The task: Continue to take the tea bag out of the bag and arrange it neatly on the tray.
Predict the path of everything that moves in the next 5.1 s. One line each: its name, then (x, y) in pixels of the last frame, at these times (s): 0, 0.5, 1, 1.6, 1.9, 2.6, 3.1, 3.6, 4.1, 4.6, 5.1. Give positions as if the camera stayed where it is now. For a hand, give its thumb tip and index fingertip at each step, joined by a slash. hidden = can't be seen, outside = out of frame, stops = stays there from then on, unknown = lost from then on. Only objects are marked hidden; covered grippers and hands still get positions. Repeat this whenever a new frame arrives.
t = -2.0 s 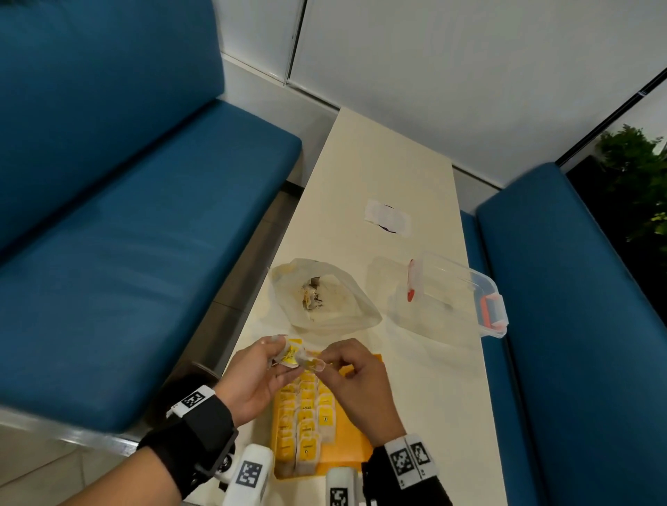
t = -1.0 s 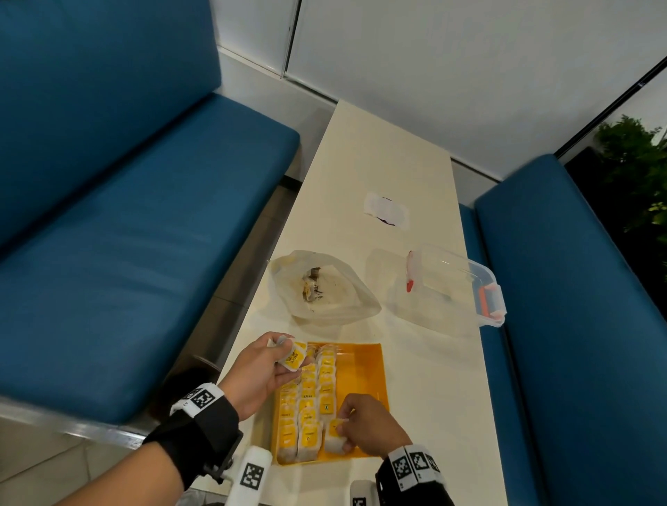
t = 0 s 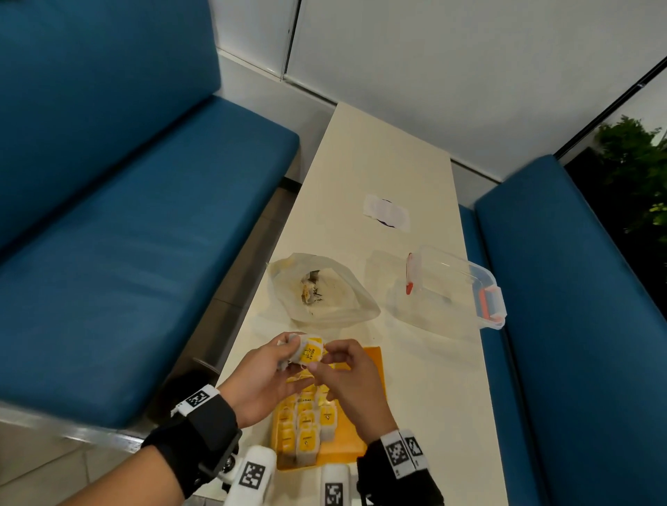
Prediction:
yellow-tagged tea bag: (311, 353) (319, 356) (327, 365) (333, 431) (328, 431) (325, 423) (328, 426) (328, 426) hidden hidden hidden
yellow-tagged tea bag: hidden hidden (292, 343) (299, 351) (299, 354) (303, 355) (324, 357) (343, 402) (331, 439) (327, 431) (328, 431)
left hand: (300, 338)/(313, 341) (313, 359)/(312, 355) (293, 347)/(290, 349) (300, 355)/(297, 358) (299, 356)/(297, 359) (304, 358)/(301, 360) (320, 364)/(320, 361) (294, 337)/(307, 356) (292, 336)/(307, 358) (290, 336)/(307, 359) (293, 332)/(321, 344)
right hand: (311, 364)/(324, 352) (324, 353)/(324, 340) (335, 368)/(342, 367) (337, 426)/(340, 423) (332, 429)/(335, 424) (332, 417)/(335, 411) (330, 357)/(330, 359) (350, 397)/(352, 396) (338, 437)/(337, 431) (337, 426)/(335, 421) (312, 375)/(314, 368)

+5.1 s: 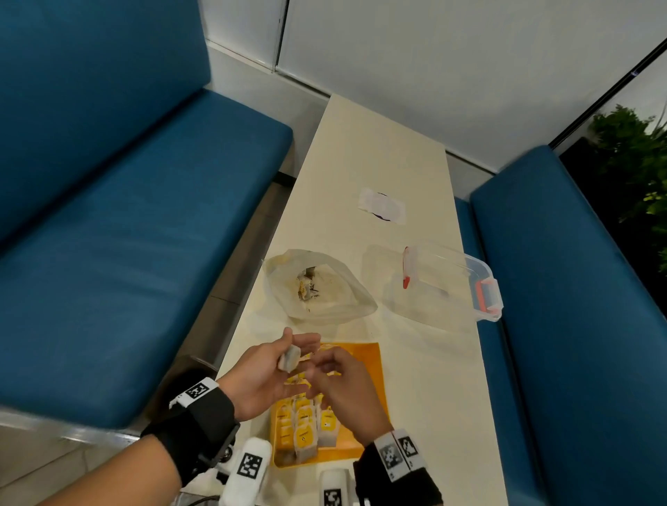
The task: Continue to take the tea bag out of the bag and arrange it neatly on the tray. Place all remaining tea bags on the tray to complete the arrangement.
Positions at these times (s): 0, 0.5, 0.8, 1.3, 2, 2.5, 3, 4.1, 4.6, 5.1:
translucent plastic bag: (318, 286) (318, 286) (318, 286) (318, 286) (318, 286) (318, 286) (318, 286) (309, 271) (321, 263) (317, 274)
yellow-tagged tea bag: (290, 358) (295, 359) (330, 370) (327, 356) (337, 435) (328, 437) (323, 432) hidden hidden hidden
left hand: (290, 329)/(318, 340) (290, 328)/(316, 333) (307, 343)/(312, 327) (326, 362)/(321, 366) (289, 384)/(292, 339) (288, 384)/(292, 338) (291, 386)/(293, 338) (292, 296)/(293, 291) unknown
right hand: (310, 372)/(311, 365) (307, 357)/(306, 359) (339, 366)/(336, 372) (329, 359)/(329, 362) (343, 429)/(345, 426) (334, 434)/(337, 429) (329, 429)/(332, 424) (324, 296)/(323, 301) (338, 290)/(337, 297) (334, 298)/(335, 304)

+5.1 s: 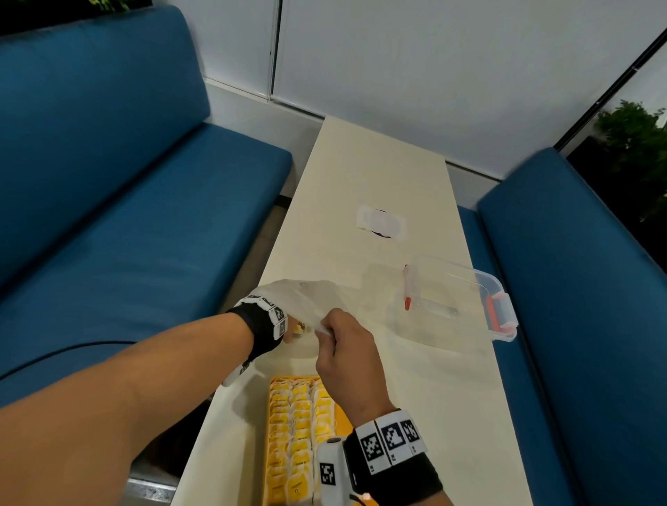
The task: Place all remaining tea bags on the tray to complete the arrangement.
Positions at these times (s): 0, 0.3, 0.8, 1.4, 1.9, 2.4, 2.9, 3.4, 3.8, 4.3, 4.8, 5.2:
translucent plastic bag: (306, 303) (305, 309) (301, 309) (305, 308) (302, 309) (296, 314) (291, 334) stops
large bunch of tea bags: hidden hidden hidden hidden (296, 330) (299, 351) (272, 420) (261, 436) (254, 434) stops
yellow-tagged tea bag: hidden hidden hidden hidden hidden hidden hidden hidden hidden hidden (269, 412) (312, 391)
left hand: (294, 328)/(295, 331) (303, 330)/(293, 319) (292, 331)/(289, 328) (307, 320)/(305, 322) (320, 333)/(315, 320) (312, 334)/(312, 325) (277, 400)/(284, 389) (274, 393)/(296, 410) (263, 392)/(288, 406) (262, 392)/(281, 410) (259, 392)/(285, 406) (255, 402)/(290, 411)
right hand: (322, 329)/(322, 336) (328, 326)/(329, 333) (334, 324)/(334, 329) (348, 320)/(348, 328) (348, 324)/(347, 333) (357, 337)/(355, 344) (300, 440)/(311, 384) (274, 430)/(268, 402) (267, 422)/(262, 383) (263, 426)/(262, 419) (272, 403)/(265, 402) (324, 390)/(321, 388)

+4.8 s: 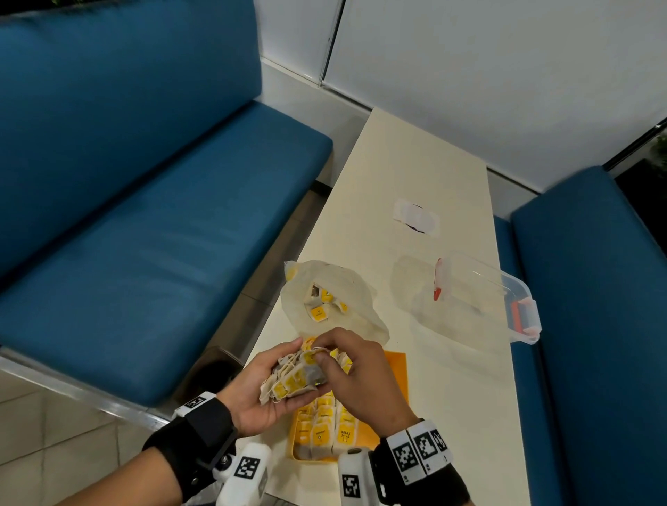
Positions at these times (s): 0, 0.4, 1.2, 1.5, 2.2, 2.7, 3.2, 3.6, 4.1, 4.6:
large bunch of tea bags: (294, 376) (293, 379) (285, 386) (281, 384) (276, 387) (247, 400) (247, 402) (249, 402) (251, 401) (257, 400)
yellow-tagged tea bag: (316, 358) (354, 348) (369, 360) (367, 357) (361, 362) hidden hidden hidden hidden hidden
yellow-tagged tea bag: hidden hidden (322, 358) (322, 358) (322, 358) (322, 358) (294, 373) (297, 376) (358, 381) (355, 395)
left hand: (304, 343)/(324, 360) (303, 349)/(325, 366) (293, 352)/(316, 367) (293, 351)/(312, 367) (288, 352)/(310, 371) (262, 373)/(285, 384) (263, 373)/(285, 386) (261, 366)/(283, 382) (261, 365)/(284, 382) (266, 363)/(288, 382)
right hand: (319, 352)/(314, 350) (363, 349)/(363, 346) (382, 354)/(378, 355) (377, 355)/(377, 356) (370, 359)/(371, 364) (337, 372)/(340, 373) (303, 366)/(295, 348) (305, 370)/(301, 365) (362, 385)/(358, 368) (351, 395)/(348, 379)

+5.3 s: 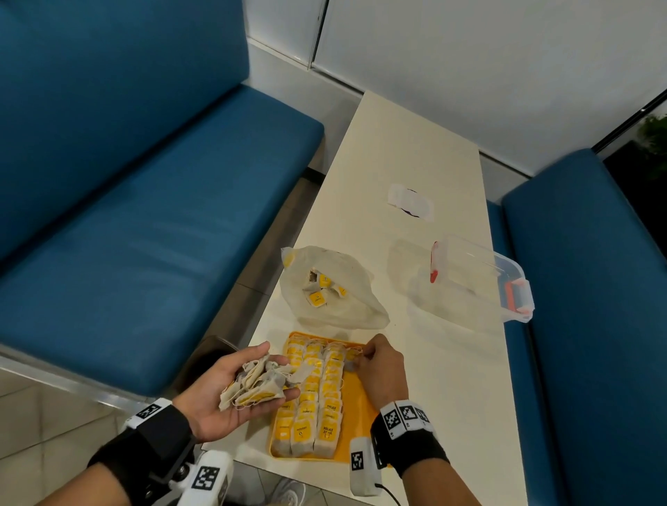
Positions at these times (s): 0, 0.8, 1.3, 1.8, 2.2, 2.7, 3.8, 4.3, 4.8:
large bunch of tea bags: (261, 383) (278, 370) (278, 369) (279, 370) (279, 370) (281, 371) (286, 359) stops
yellow-tagged tea bag: hidden (318, 355) (346, 348) (355, 369) (351, 362) (351, 356) hidden hidden (351, 361)
yellow-tagged tea bag: hidden hidden hidden hidden hidden hidden (300, 363) (341, 347) (364, 370)
left hand: (269, 347)/(291, 365) (294, 341)/(314, 357) (294, 332)/(313, 352) (290, 336)/(311, 354) (297, 339)/(313, 358) (298, 337)/(314, 357) (304, 325)/(317, 348) (291, 324)/(315, 350) (293, 326)/(312, 353)
right hand: (358, 361)/(366, 356) (326, 369)/(324, 341) (357, 349)/(358, 347) (362, 368)/(363, 361) (363, 360)/(360, 354) (360, 357)/(360, 355) (310, 354)/(302, 350) (347, 336)/(346, 335) (375, 371)/(370, 366)

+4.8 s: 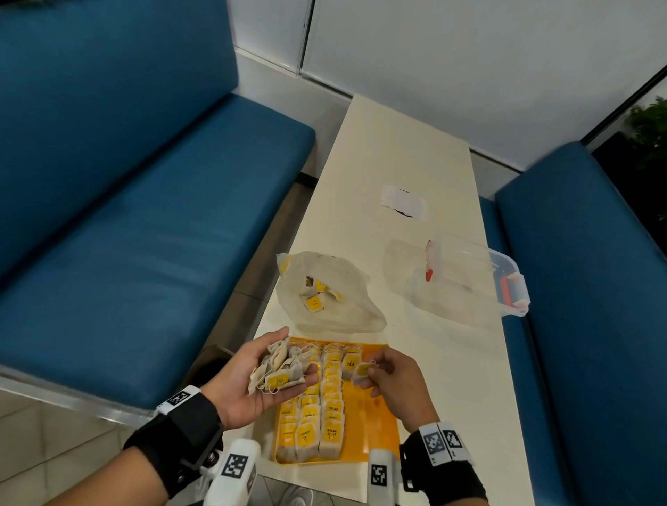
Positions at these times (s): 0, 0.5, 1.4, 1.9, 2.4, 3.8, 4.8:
large bunch of tea bags: (281, 368) (284, 368) (282, 361) (280, 361) (287, 360) (279, 361) (278, 352)
yellow-tagged tea bag: (364, 372) (349, 374) hidden hidden (350, 366) hidden hidden
yellow-tagged tea bag: hidden hidden hidden hidden (361, 338) (340, 373) (338, 374)
left hand: (290, 332)/(311, 358) (292, 333)/(311, 360) (302, 326)/(311, 350) (302, 328)/(313, 351) (295, 327)/(317, 355) (291, 329)/(310, 358) (283, 319)/(308, 344)
right hand: (375, 372)/(369, 367) (352, 377)/(355, 368) (295, 374)/(289, 359) (300, 375)/(292, 370) (370, 344)/(369, 342) (348, 377)/(347, 370) (339, 364)/(353, 373)

